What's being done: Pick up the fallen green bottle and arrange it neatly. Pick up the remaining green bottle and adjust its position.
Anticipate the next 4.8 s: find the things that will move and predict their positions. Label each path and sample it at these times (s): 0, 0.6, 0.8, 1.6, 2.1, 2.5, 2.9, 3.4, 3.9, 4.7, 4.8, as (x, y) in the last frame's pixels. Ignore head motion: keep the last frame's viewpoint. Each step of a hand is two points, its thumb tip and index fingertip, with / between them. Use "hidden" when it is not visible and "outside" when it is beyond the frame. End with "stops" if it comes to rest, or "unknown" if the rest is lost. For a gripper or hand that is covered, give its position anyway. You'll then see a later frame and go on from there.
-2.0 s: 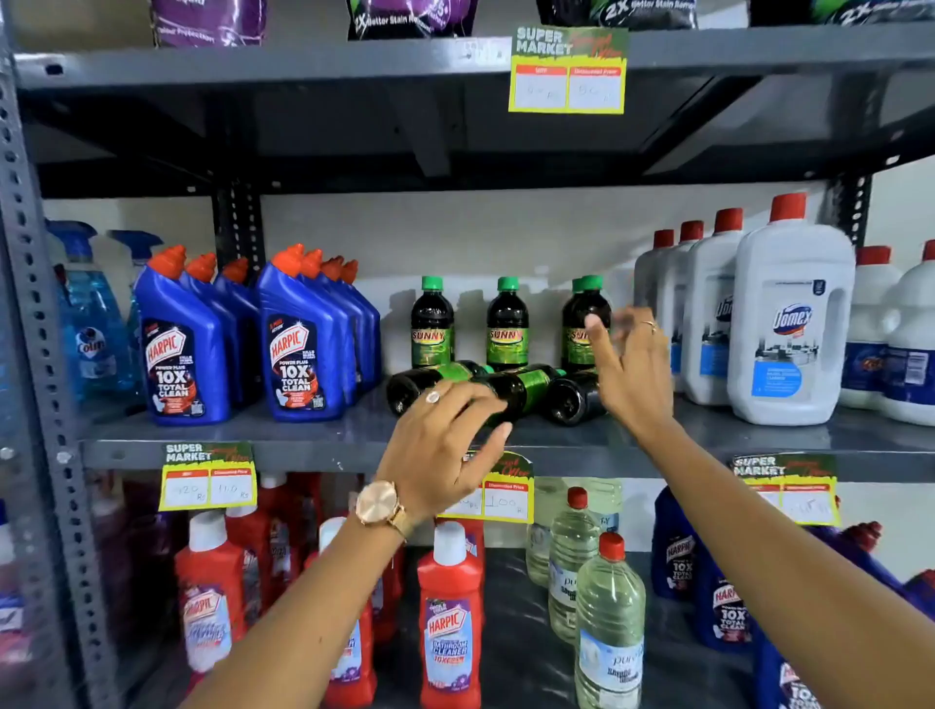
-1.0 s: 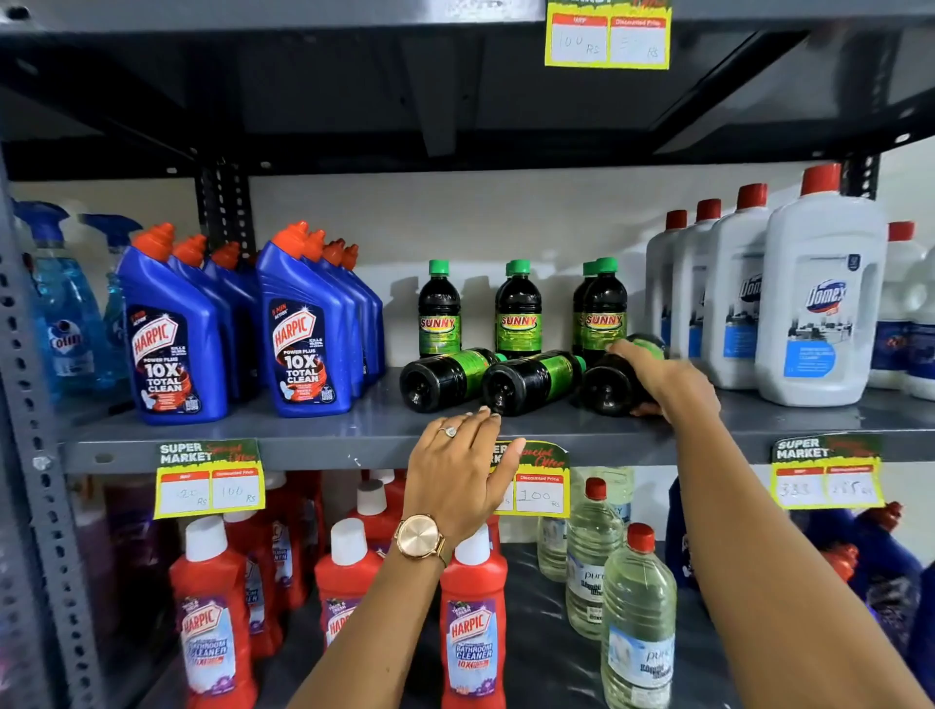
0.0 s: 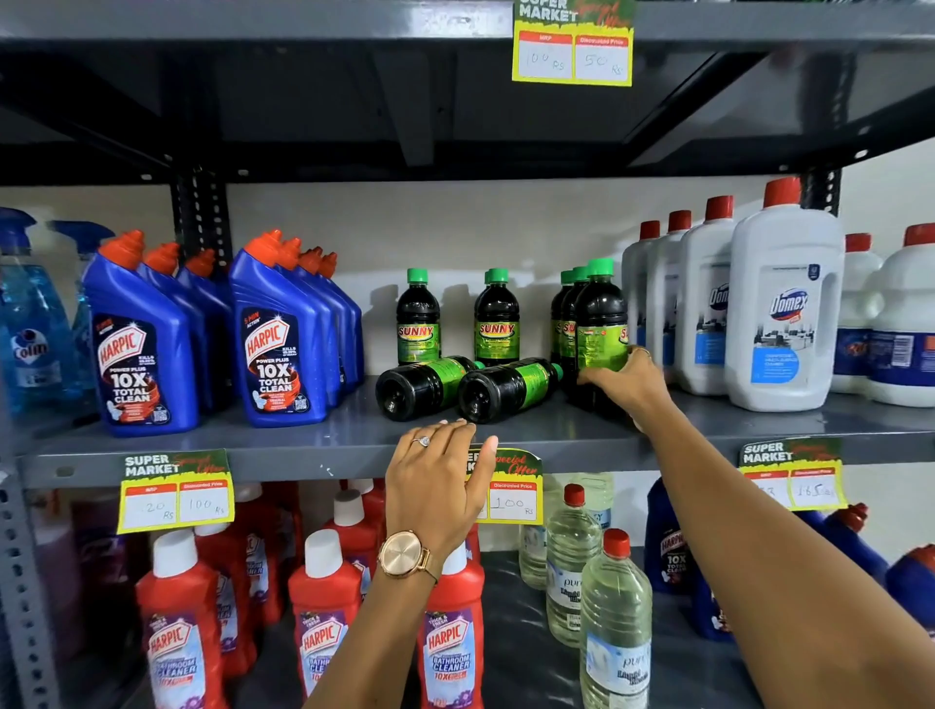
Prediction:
dark Sunny bottle with green cap: (507, 389) (507, 389) (507, 389) (496, 391) (503, 394) (516, 338) (512, 335) stops
left hand: (488, 439)/(468, 434) (488, 439)/(469, 438) (488, 439)/(470, 438) (397, 448)/(370, 447) (405, 444)/(371, 445) (405, 443)/(371, 449) (405, 443)/(371, 445) (406, 445)/(372, 448) (407, 445)/(375, 447) (389, 444)/(363, 445) (389, 443)/(362, 445)
right hand: (577, 377)/(614, 362) (568, 382)/(625, 361) (571, 389)/(616, 371) (492, 339)/(537, 381) (482, 350)/(514, 390) (484, 346)/(533, 359) (479, 380)/(519, 363) (469, 379)/(546, 353) (480, 385)/(533, 364) (404, 336)/(452, 384) (404, 341)/(462, 387)

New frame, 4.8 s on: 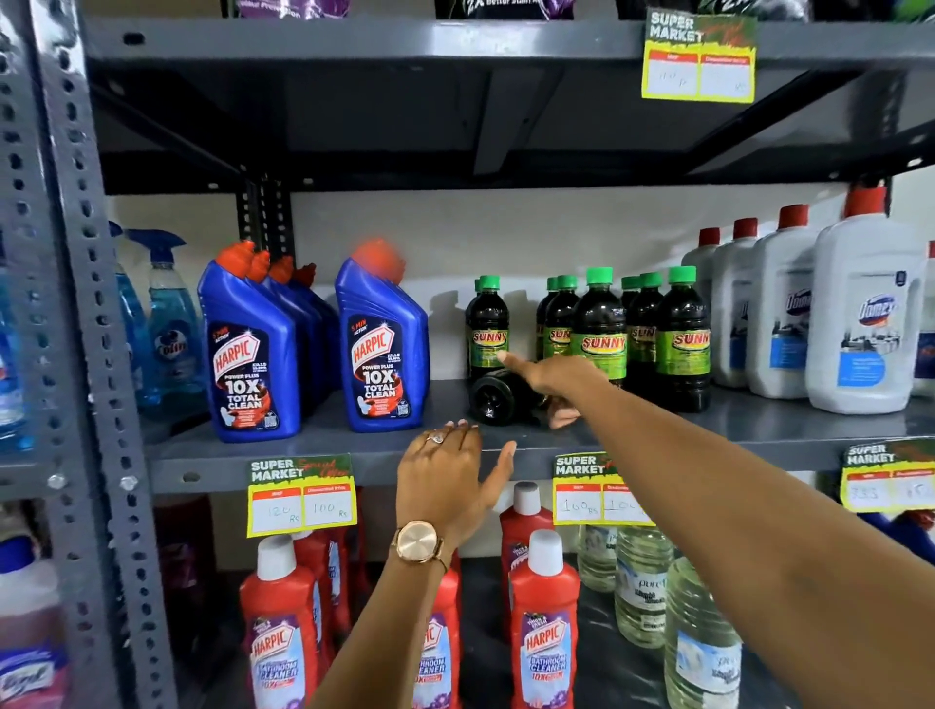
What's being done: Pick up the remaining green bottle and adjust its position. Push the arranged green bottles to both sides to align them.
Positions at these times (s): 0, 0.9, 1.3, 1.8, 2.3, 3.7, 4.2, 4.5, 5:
dark Sunny bottle with green cap: (599, 336) (599, 336) (599, 336) (599, 336) (599, 336) (601, 342) (578, 343) stops
dark Sunny bottle with green cap: (510, 393) (518, 344) (521, 345) (513, 344) (508, 343) (507, 344) (497, 346) stops
left hand: (506, 448)/(469, 450) (504, 444)/(472, 444) (504, 446)/(472, 443) (505, 444)/(473, 443) (504, 445)/(473, 444) (532, 406)/(456, 363) (521, 413)/(462, 382) (512, 413)/(472, 389) (512, 410)/(475, 390)
right hand: (499, 348)/(546, 393) (495, 358)/(537, 368) (496, 385)/(536, 364) (486, 390)/(519, 365) (481, 398)/(515, 365) (599, 386)/(648, 367) (559, 401)/(592, 380) stops

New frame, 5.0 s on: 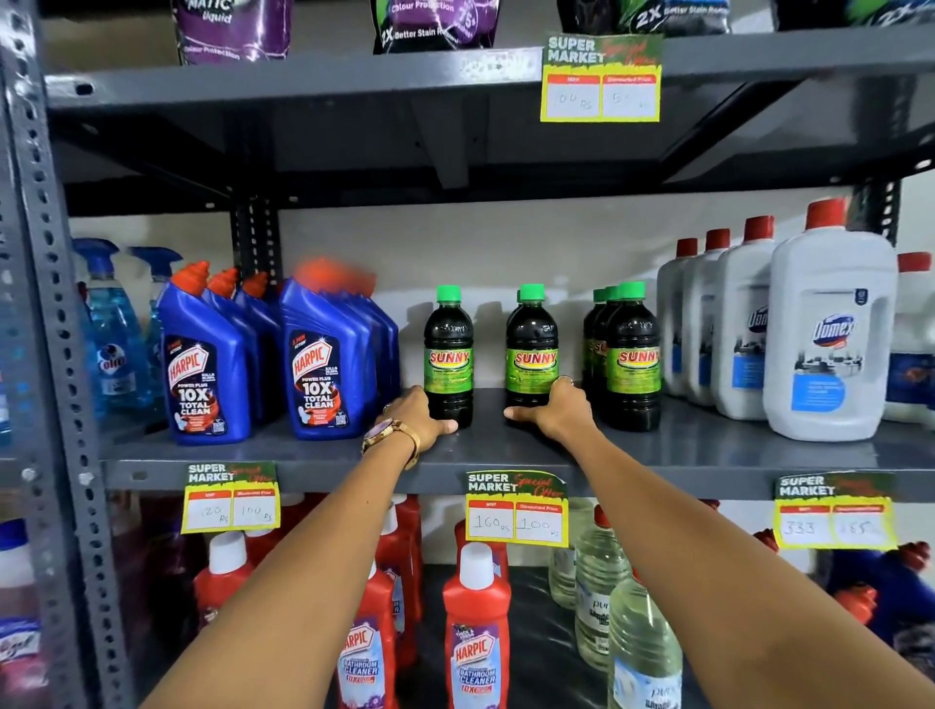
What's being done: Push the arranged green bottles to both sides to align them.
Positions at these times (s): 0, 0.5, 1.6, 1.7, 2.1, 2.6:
left hand: (455, 423)/(425, 401) (456, 421)/(423, 401) (462, 398)/(460, 387) (523, 423)/(534, 424) (572, 447)/(581, 437) (571, 447)/(579, 436)
right hand: (502, 411)/(548, 395) (504, 413)/(548, 396) (569, 399)/(609, 384) (599, 399)/(661, 374) (594, 412)/(643, 385) (598, 401)/(672, 377)

